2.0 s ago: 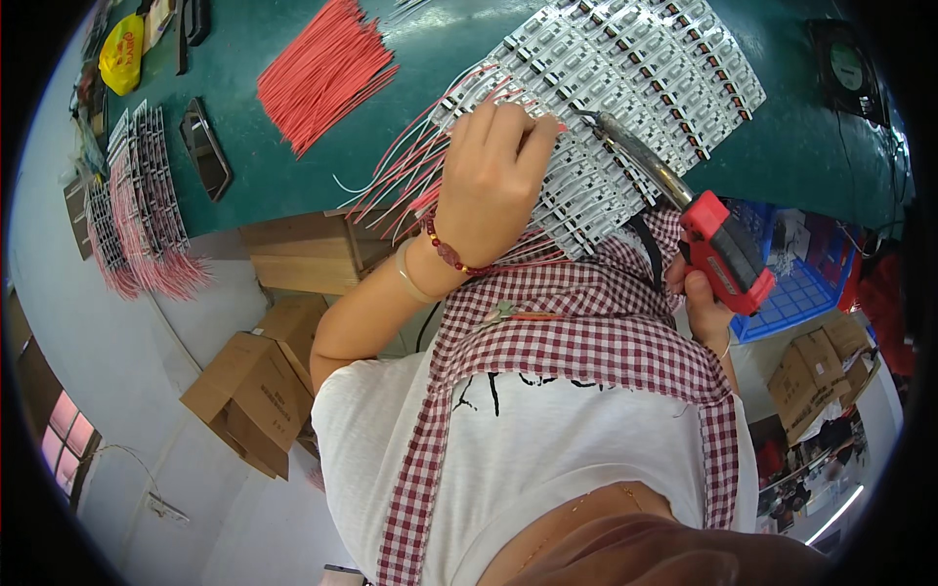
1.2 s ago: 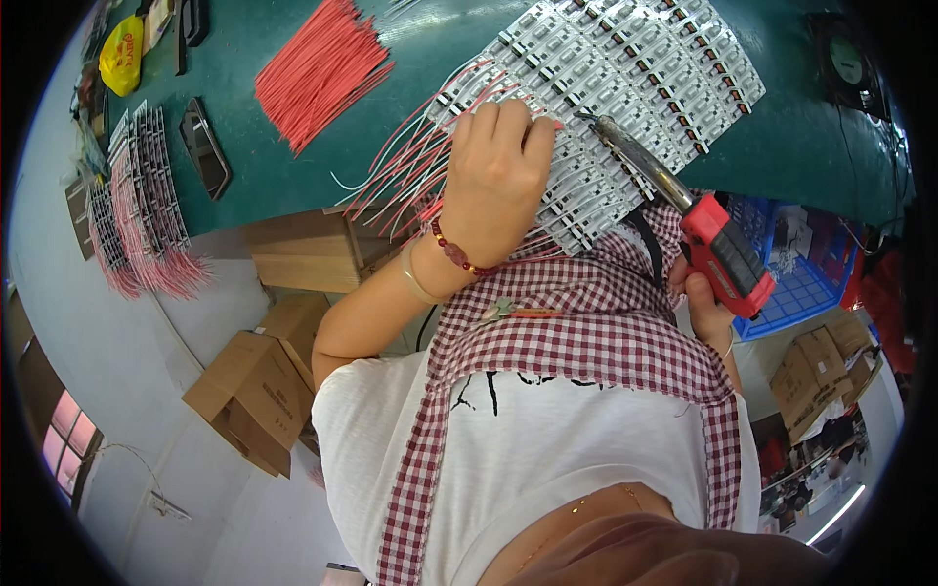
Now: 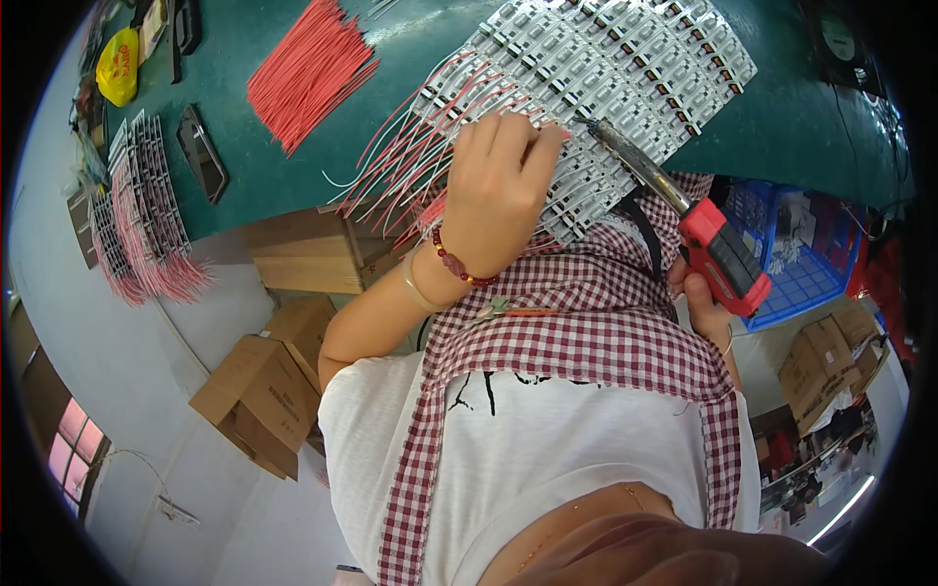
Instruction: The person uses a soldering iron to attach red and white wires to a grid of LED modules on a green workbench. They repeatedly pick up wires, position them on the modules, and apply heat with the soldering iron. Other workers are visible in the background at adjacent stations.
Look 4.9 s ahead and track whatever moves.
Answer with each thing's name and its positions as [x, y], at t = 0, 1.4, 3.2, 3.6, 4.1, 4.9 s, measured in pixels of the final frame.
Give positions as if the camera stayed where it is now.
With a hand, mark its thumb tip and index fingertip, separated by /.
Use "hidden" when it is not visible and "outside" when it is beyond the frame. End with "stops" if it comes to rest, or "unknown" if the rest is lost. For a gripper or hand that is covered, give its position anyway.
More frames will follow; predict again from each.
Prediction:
red soldering gun: [709, 234] [699, 249] [704, 264] [692, 257] [698, 263] [694, 266]
small bunch of red wires: [451, 204] [467, 203] [474, 201] [471, 196] [470, 194] [477, 198]
left hand: [541, 153]/[555, 136] [563, 158]/[566, 152] [570, 173]/[575, 169] [567, 172]/[573, 166] [567, 170]/[569, 164] [568, 182]/[575, 167]
right hand: [681, 277]/[675, 255] [670, 285]/[671, 268] [675, 301]/[671, 281] [661, 290]/[663, 277] [669, 298]/[669, 281] [665, 298]/[665, 284]

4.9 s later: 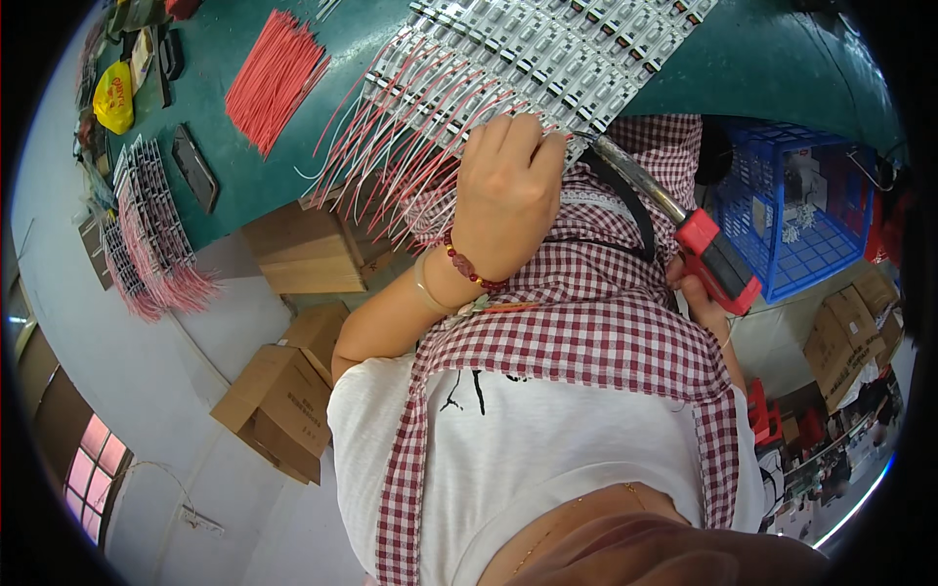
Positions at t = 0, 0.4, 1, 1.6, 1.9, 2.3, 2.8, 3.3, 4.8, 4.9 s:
red soldering gun: [703, 242] [706, 241] [711, 240] [709, 248] [704, 244] [712, 248] [714, 244] [717, 231] [694, 222] [694, 222]
left hand: [552, 159]/[558, 142] [553, 148]/[558, 142] [552, 145]/[558, 140] [563, 155]/[558, 159] [557, 153]/[561, 151] [557, 153]/[559, 151] [559, 150]/[559, 150] [531, 129]/[527, 127] [527, 115]/[515, 120] [527, 115]/[515, 120]
right hand: [675, 278]/[675, 263] [679, 280]/[674, 262] [681, 280]/[677, 261] [684, 281]/[675, 265] [670, 275]/[672, 264] [676, 279]/[675, 269] [683, 278]/[678, 259] [688, 265]/[675, 249] [665, 262]/[665, 245] [666, 262]/[666, 245]

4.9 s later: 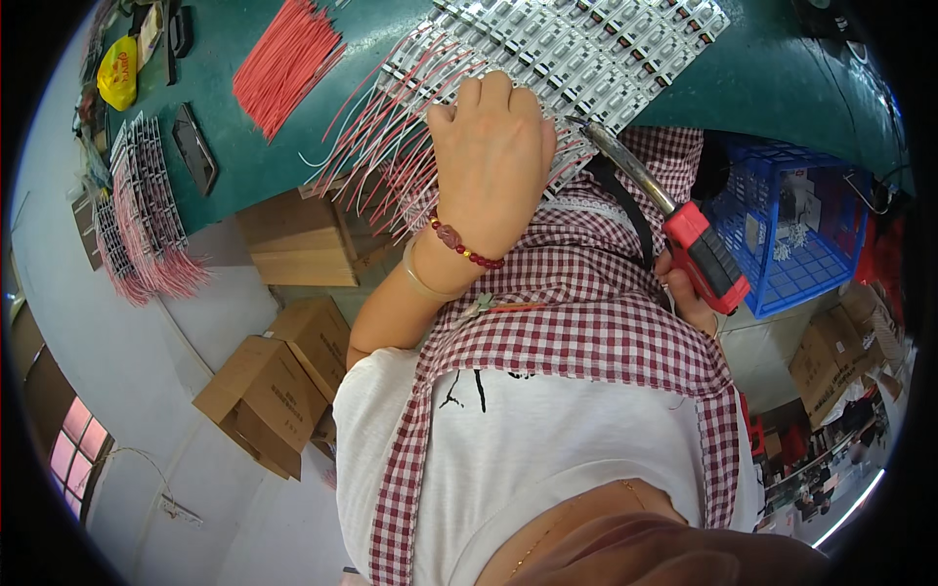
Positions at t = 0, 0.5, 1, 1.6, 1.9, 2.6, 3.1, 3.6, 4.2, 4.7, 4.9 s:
red soldering gun: [692, 234] [683, 234] [696, 235] [787, 244] hidden hidden [854, 134] [801, 54] [821, 73] [830, 196] [811, 165]
grid panel of LED modules: [551, 60] [551, 60] [551, 60] [551, 60] [551, 60] [551, 60] [551, 60] [551, 60] [551, 60] [550, 78] [540, 83]
strand of solder wire: hidden hidden hidden hidden hidden hidden hidden [793, 166] [806, 186] hidden hidden
right hand: [662, 272]/[663, 255] [656, 264]/[662, 251] [660, 271]/[664, 257] [763, 271]/[757, 225] [904, 239]/[897, 210] [899, 218]/[886, 183] [853, 208]/[821, 116] [861, 297]/[855, 276] [834, 290]/[850, 270] [821, 229]/[793, 142] [815, 199]/[777, 125]

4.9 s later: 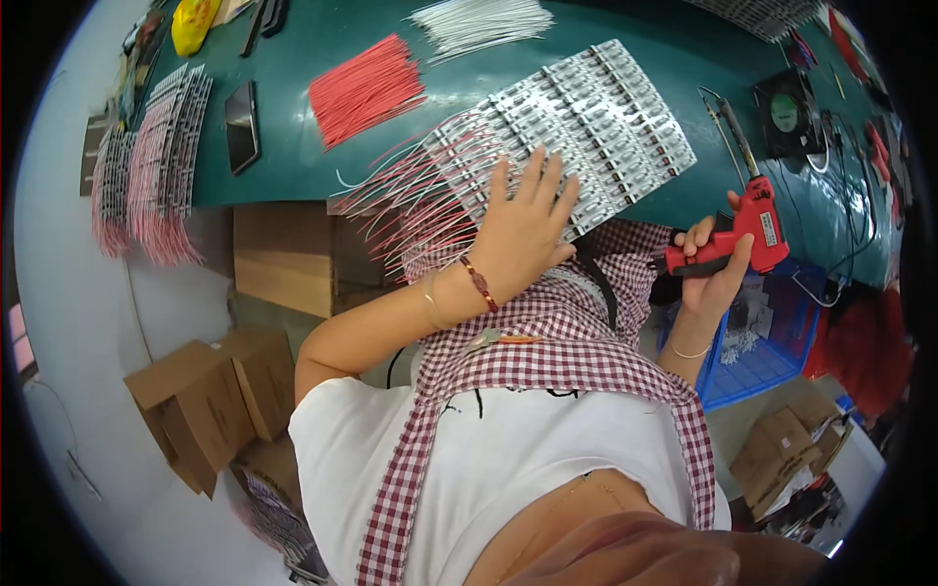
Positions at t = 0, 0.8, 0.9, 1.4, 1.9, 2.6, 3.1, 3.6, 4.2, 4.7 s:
red soldering gun: [753, 218] [737, 192] [735, 186] [767, 214] [766, 204] [765, 202] [759, 197] [760, 195] [745, 192] [646, 143]
small bunch of white wires: hidden hidden hidden hidden outside [512, 0] outside [506, 11] [483, 64] [455, 102]
left hand: [569, 247]/[576, 183] [404, 56]/[405, 36] [418, 50]/[420, 31] [550, 4]/[537, 2] outside [535, 3]/[521, 0] outside [512, 5]/[528, 5] [496, 69]/[505, 57] [500, 104]/[522, 85]
right hand: [756, 240]/[728, 195] [739, 209]/[705, 173] [736, 202]/[704, 170] [767, 229]/[741, 194] [764, 220]/[739, 184] [764, 219]/[737, 186] [759, 213]/[732, 180] [759, 214]/[730, 180] [743, 213]/[715, 186] [638, 175]/[632, 167]

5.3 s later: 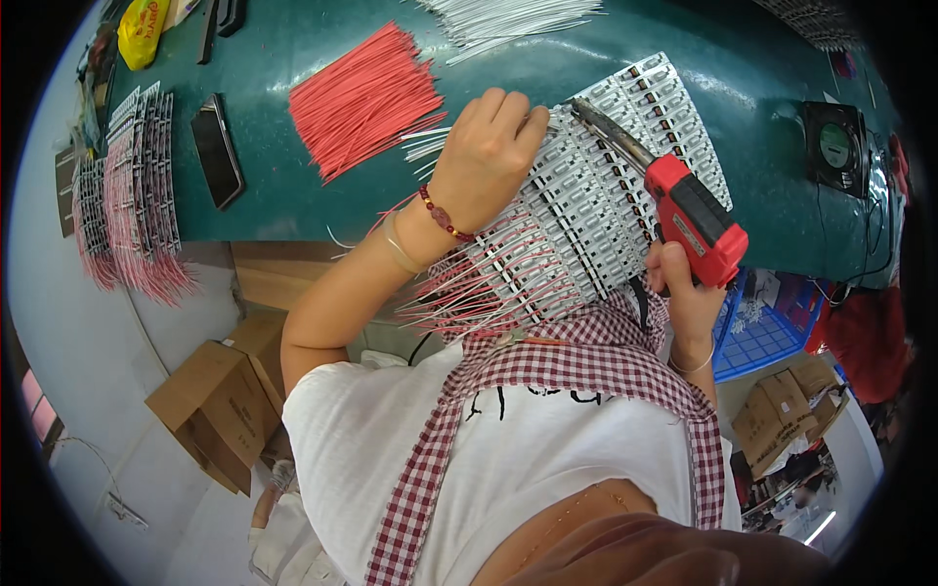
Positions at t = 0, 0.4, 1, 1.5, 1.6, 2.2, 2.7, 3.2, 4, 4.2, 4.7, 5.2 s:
red soldering gun: [682, 198] [681, 200] [705, 206] [674, 199] [673, 200] [708, 221] [680, 220] [696, 228] [700, 244] [695, 245] [691, 254] [699, 260]
small bunch of white wires: [462, 135] [462, 136] [460, 136] [461, 137] [461, 138] [459, 134] [467, 148] [468, 148] [478, 159] [474, 154] [485, 172] [487, 172]
left hand: [521, 135]/[544, 111] [523, 134]/[545, 113] [523, 136]/[545, 111] [523, 135]/[544, 110] [524, 136]/[545, 111] [520, 134]/[542, 108] [528, 147]/[552, 123] [529, 148]/[551, 122] [540, 162]/[562, 138] [537, 161]/[562, 136] [551, 172]/[573, 149] [552, 170]/[571, 148]
right hand: [666, 237]/[658, 248] [649, 249]/[659, 240] [678, 249]/[676, 218] [646, 247]/[661, 233] [653, 245]/[661, 239] [684, 262]/[677, 230] [651, 260]/[659, 253] [662, 272]/[668, 256] [672, 278]/[670, 261] [669, 282]/[672, 257] [664, 289]/[662, 281] [670, 295]/[672, 265]

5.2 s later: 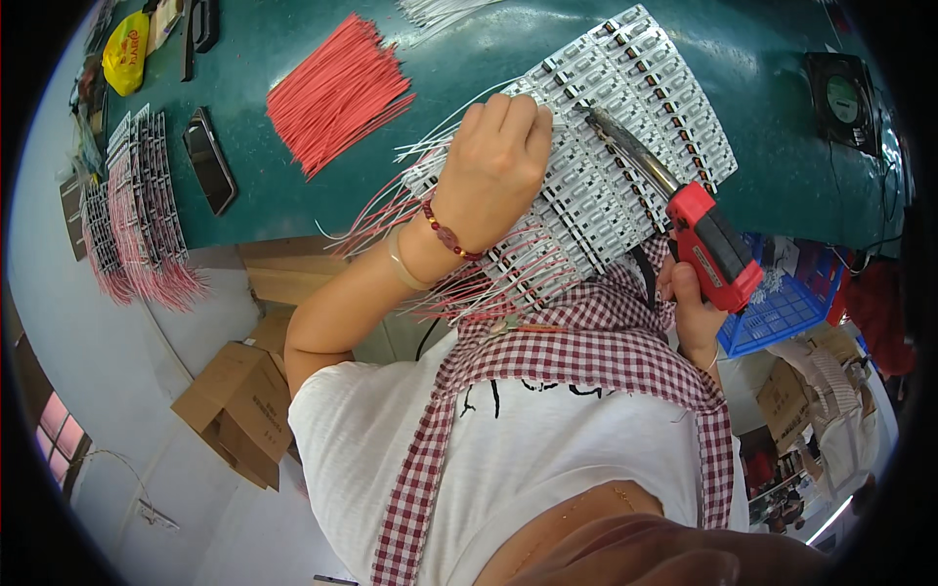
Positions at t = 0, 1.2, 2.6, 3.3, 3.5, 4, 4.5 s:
red soldering gun: [702, 226] [710, 244] [691, 259] [699, 269] [692, 271] [695, 274] [709, 282]
small bunch of white wires: [462, 149] [469, 162] [491, 180] [499, 187] [501, 187] [501, 187] [506, 195]
left hand: [530, 140]/[548, 114] [534, 157]/[554, 130] [554, 181]/[575, 154] [561, 195]/[583, 167] [562, 195]/[584, 167] [562, 192]/[583, 167] [569, 200]/[591, 174]
right hand: [672, 265]/[674, 232] [680, 282]/[681, 242] [663, 296]/[663, 280] [667, 305]/[665, 293] [663, 303]/[664, 288] [663, 306]/[665, 290] [675, 315]/[671, 303]

